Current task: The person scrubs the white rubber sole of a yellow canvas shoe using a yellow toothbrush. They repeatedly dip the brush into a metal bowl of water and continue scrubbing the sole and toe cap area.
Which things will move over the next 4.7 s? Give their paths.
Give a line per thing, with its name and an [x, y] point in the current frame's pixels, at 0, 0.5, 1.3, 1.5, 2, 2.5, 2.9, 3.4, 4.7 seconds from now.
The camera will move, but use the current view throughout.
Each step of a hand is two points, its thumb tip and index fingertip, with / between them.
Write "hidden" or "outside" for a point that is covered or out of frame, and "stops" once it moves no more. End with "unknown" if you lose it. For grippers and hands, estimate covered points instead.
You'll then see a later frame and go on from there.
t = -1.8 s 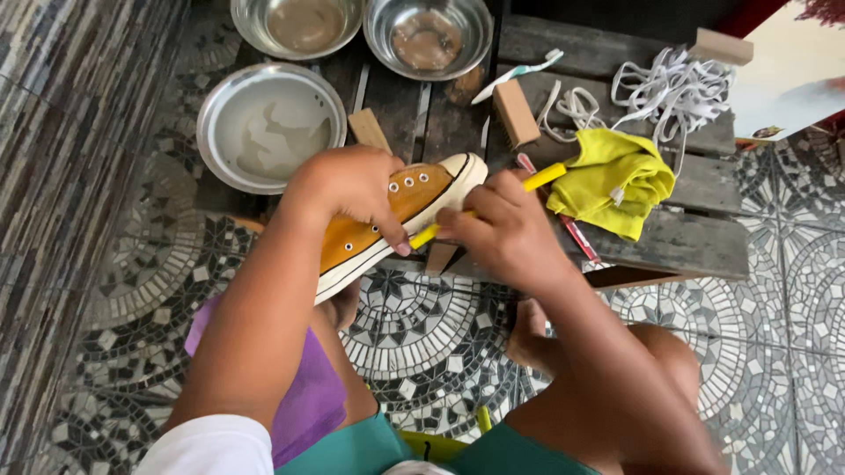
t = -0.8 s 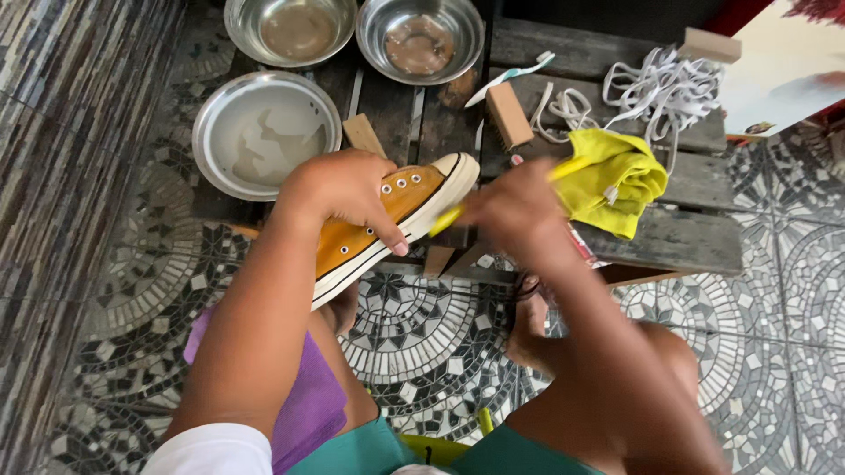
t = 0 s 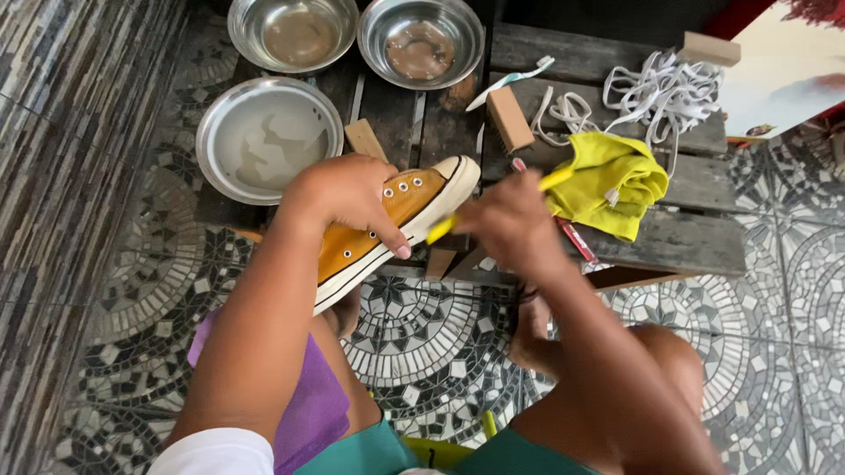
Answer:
yellow toothbrush: [500, 205] [544, 180] [482, 202] [497, 187] [491, 183] [483, 193] [477, 196] [516, 168] [502, 170]
left hand: [401, 260]/[389, 205] [403, 259]/[388, 202] [401, 264]/[389, 209] [403, 263]/[390, 206] [397, 264]/[386, 200] [393, 261]/[379, 198] [387, 267]/[375, 211] [392, 266]/[372, 223] [395, 269]/[373, 219]
right hand: [471, 221]/[460, 219] [495, 191]/[504, 186] [438, 214]/[432, 213] [461, 202]/[452, 202] [448, 216]/[451, 214] [432, 221]/[434, 217] [428, 220]/[435, 217] [464, 191]/[470, 187] [454, 207]/[461, 197]

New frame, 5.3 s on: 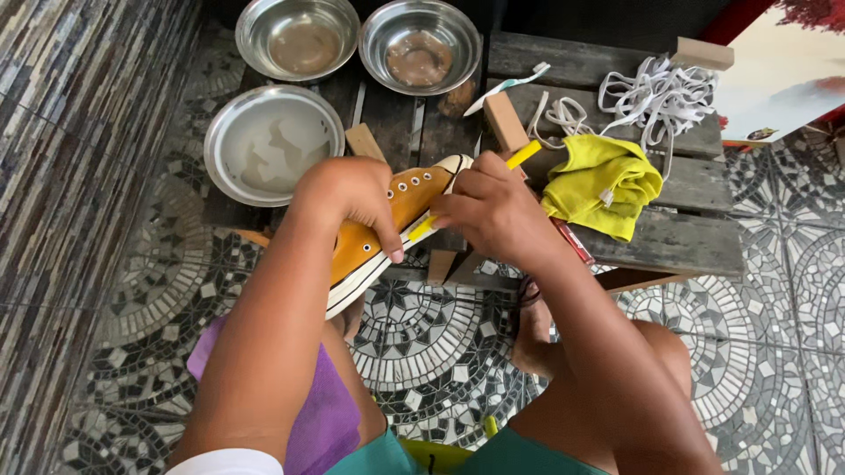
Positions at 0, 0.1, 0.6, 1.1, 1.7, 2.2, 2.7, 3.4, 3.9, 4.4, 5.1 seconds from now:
yellow toothbrush: [475, 191] [494, 178] [496, 182] [501, 182] [477, 204] [517, 178] [492, 203] [487, 208] [502, 190] [524, 180] [515, 185]
left hand: [399, 271]/[378, 223] [395, 267]/[377, 218] [399, 268]/[380, 218] [392, 261]/[378, 218] [400, 271]/[377, 228] [392, 263]/[373, 219] [396, 268]/[377, 222] [396, 265]/[377, 218] [393, 258]/[376, 211] stops
right hand: [429, 218]/[438, 209] [455, 203]/[453, 203] [450, 210]/[448, 209] [465, 199]/[454, 205] [435, 228]/[435, 224] [470, 207]/[484, 201] [446, 227]/[445, 222] [440, 236]/[444, 227] [458, 211]/[463, 202] [485, 197]/[485, 195] [473, 203]/[478, 195]

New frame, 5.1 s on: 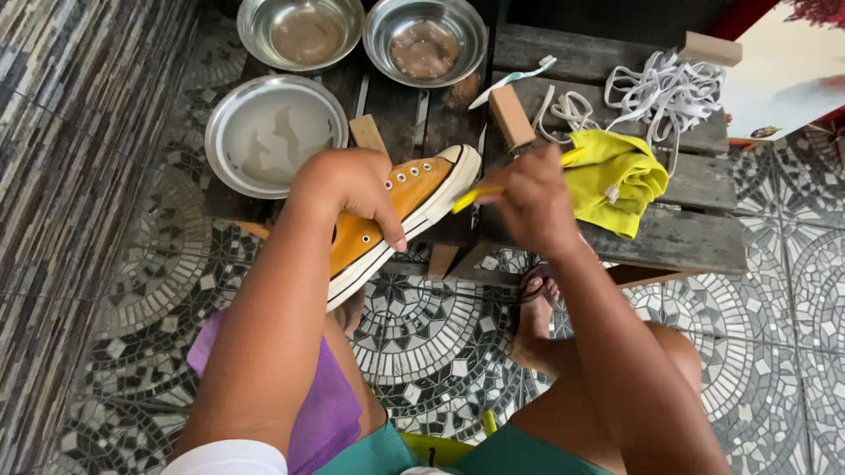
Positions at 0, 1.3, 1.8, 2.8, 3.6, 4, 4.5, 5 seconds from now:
yellow canvas shoe: [387, 219] [389, 222] [388, 220] [390, 224] [388, 227] [397, 232] [414, 200] [414, 206]
yellow toothbrush: [520, 179] [510, 189] [506, 190] [524, 161] [505, 183] [572, 150] stops
left hand: [396, 244]/[377, 200] [396, 250]/[375, 205] [400, 253]/[378, 211] [405, 254]/[381, 208] [403, 257]/[405, 172] [411, 259]/[413, 184] [438, 220]/[423, 143] [438, 216]/[411, 174]
right hand: [477, 198]/[483, 190] [469, 210]/[476, 201] [464, 215]/[464, 209] [478, 184]/[479, 179] [469, 204]/[456, 203] [532, 151]/[535, 141] [523, 153]/[529, 143] [525, 159]/[527, 149]

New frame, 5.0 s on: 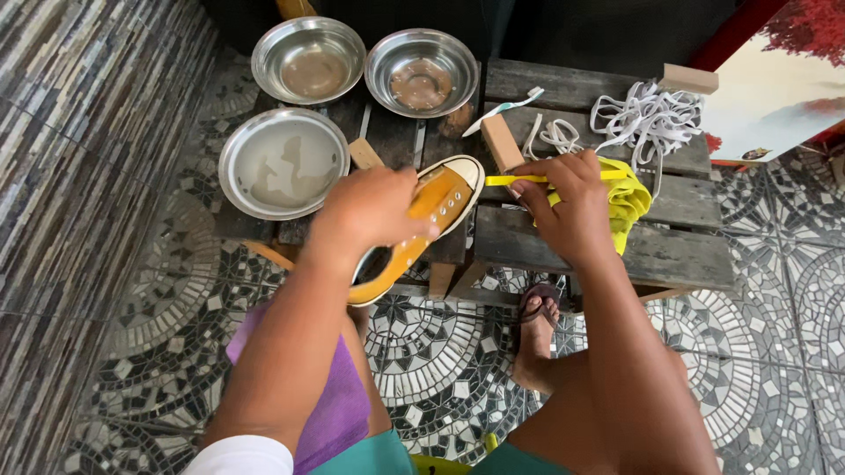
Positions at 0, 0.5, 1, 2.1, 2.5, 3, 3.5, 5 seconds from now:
yellow canvas shoe: [411, 227] [407, 228] [407, 228] [348, 254] [331, 251] [334, 248] stops
yellow toothbrush: [554, 178] [547, 182] [550, 176] [453, 171] [357, 141] [338, 143] [339, 123] [343, 134]
wooden block brush: [368, 160] [376, 172] [388, 140] [377, 139] stops
left hand: [431, 235]/[406, 197] [358, 175]/[387, 166] [389, 152]/[396, 127] [355, 244]/[347, 205] [331, 249]/[335, 213] [339, 228]/[334, 210] [342, 224]/[337, 209] [345, 221]/[330, 210]
right hand: [511, 182]/[514, 173] [502, 191]/[507, 183] [508, 187]/[512, 175] [463, 184]/[453, 164] [365, 146]/[370, 146] [342, 141]/[349, 140] [349, 125]/[348, 117] [352, 136]/[380, 145]

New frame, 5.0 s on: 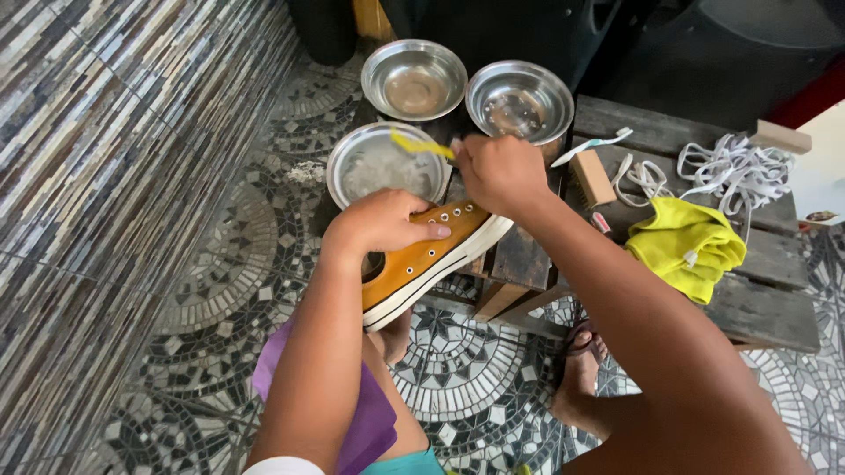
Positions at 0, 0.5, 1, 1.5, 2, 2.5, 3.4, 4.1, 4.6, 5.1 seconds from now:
yellow canvas shoe: [429, 256] [440, 250] [446, 242] [447, 243] [446, 243] [448, 245] [453, 262] [462, 257] stops
yellow toothbrush: [446, 152] [460, 88] [451, 84] [449, 60] [455, 77] [454, 95] [592, 210] [577, 205] [558, 212] [584, 194]
left hand: [454, 234]/[427, 221] [458, 228]/[450, 199] [454, 208]/[457, 176] [468, 210]/[460, 188] [469, 210]/[462, 187] [473, 212]/[468, 185] [475, 224]/[472, 205] [470, 226]/[499, 195] [489, 216]/[502, 197] [491, 217]/[505, 198]
right hand: [457, 155]/[478, 166] [466, 90]/[479, 96] [457, 86]/[465, 97] [459, 67]/[474, 80] [464, 86]/[479, 88] [464, 102]/[477, 113] [603, 210]/[595, 203] [538, 220]/[540, 208] [511, 225]/[524, 227] [536, 201]/[556, 209]

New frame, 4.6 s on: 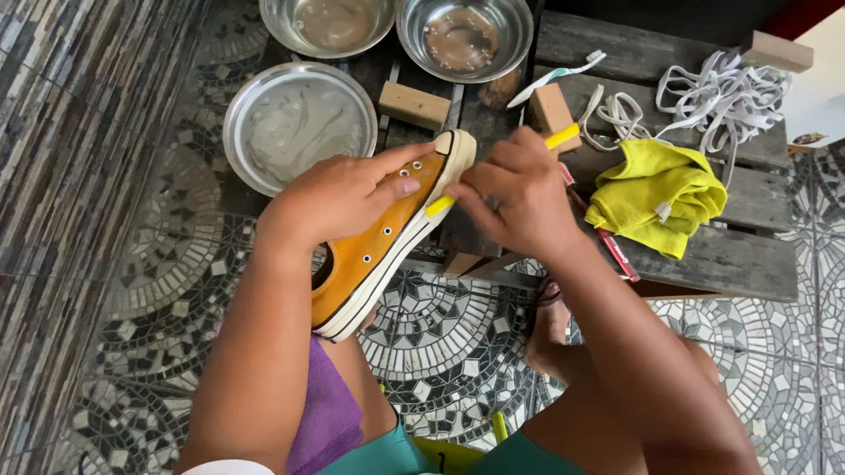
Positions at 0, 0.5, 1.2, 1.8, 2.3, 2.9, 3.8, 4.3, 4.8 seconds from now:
yellow toothbrush: [503, 169] [534, 144] [510, 139] [522, 117] [503, 135] [518, 129] [532, 136] [503, 166] [523, 146]
right hand: [447, 189]/[465, 189] [477, 156]/[503, 164] [445, 162]/[474, 191] [463, 136]/[499, 155] [450, 156]/[479, 169] [464, 149]/[490, 161] [489, 145]/[506, 154] [452, 202]/[482, 204] [475, 157]/[488, 168]

